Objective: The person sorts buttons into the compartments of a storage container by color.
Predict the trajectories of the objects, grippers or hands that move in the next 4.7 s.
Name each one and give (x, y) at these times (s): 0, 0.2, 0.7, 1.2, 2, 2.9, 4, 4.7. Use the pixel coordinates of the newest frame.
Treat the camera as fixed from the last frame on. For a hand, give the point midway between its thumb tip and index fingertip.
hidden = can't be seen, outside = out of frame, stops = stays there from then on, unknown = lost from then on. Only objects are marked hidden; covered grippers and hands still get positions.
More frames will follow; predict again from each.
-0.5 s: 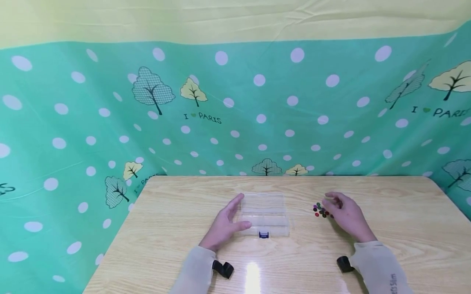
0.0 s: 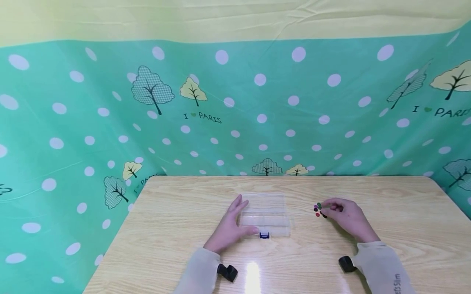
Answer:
green button: (322, 209) (322, 209) (321, 208) (321, 209) (322, 209) (321, 207) (311, 205) (299, 205)
right hand: (321, 209) (320, 212) (322, 213) (323, 214) (323, 210) (322, 208) (312, 206) (299, 205)

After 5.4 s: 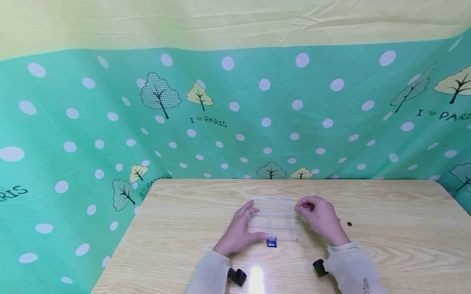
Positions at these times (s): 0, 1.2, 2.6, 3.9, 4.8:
green button: (296, 209) (290, 216) (290, 221) stops
right hand: (296, 209) (289, 217) (289, 220) (295, 211) (309, 206)

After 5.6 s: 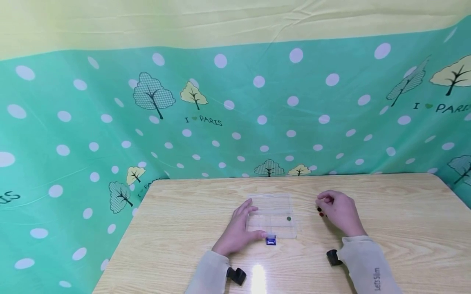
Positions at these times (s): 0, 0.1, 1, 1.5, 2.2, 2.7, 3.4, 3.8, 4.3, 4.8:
right hand: (317, 202) (318, 202) (321, 204) (321, 206) (322, 207) (324, 205) (324, 207) (324, 208) (323, 207) (323, 204)

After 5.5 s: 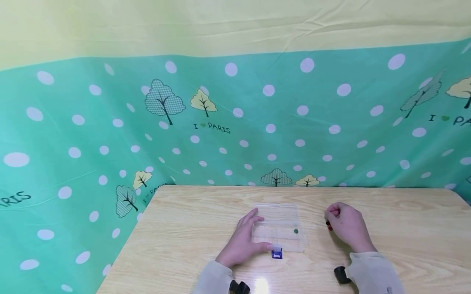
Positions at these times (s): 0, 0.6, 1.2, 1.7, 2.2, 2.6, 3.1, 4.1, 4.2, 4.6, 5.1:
green button: (325, 213) (319, 213) (311, 214) (301, 218) (296, 221) (293, 222) (290, 225) (289, 229) stops
right hand: (328, 214) (321, 213) (312, 216) (301, 219) (296, 222) (292, 225) (290, 227) (289, 232) (288, 232) (289, 231) (289, 227)

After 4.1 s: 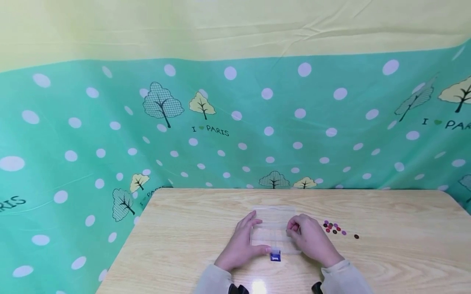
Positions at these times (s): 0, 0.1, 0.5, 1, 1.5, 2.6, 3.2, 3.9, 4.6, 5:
right hand: (287, 234) (286, 234) (287, 233) (287, 229) (293, 223) (322, 212) (330, 215) (330, 220) (332, 224) (332, 226)

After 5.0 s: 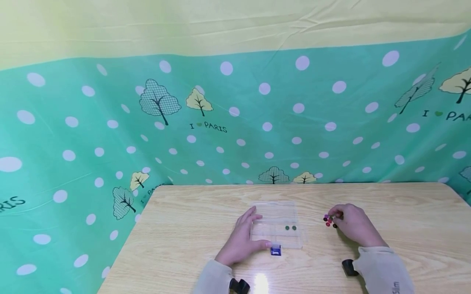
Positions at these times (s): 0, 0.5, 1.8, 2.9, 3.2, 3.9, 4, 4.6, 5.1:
green button: (330, 216) (331, 216) (331, 216) (329, 214) (328, 212) (324, 210) (323, 210) (316, 210) (312, 211)
right hand: (331, 220) (331, 220) (332, 221) (331, 217) (331, 215) (326, 212) (324, 213) (318, 212) (314, 214)

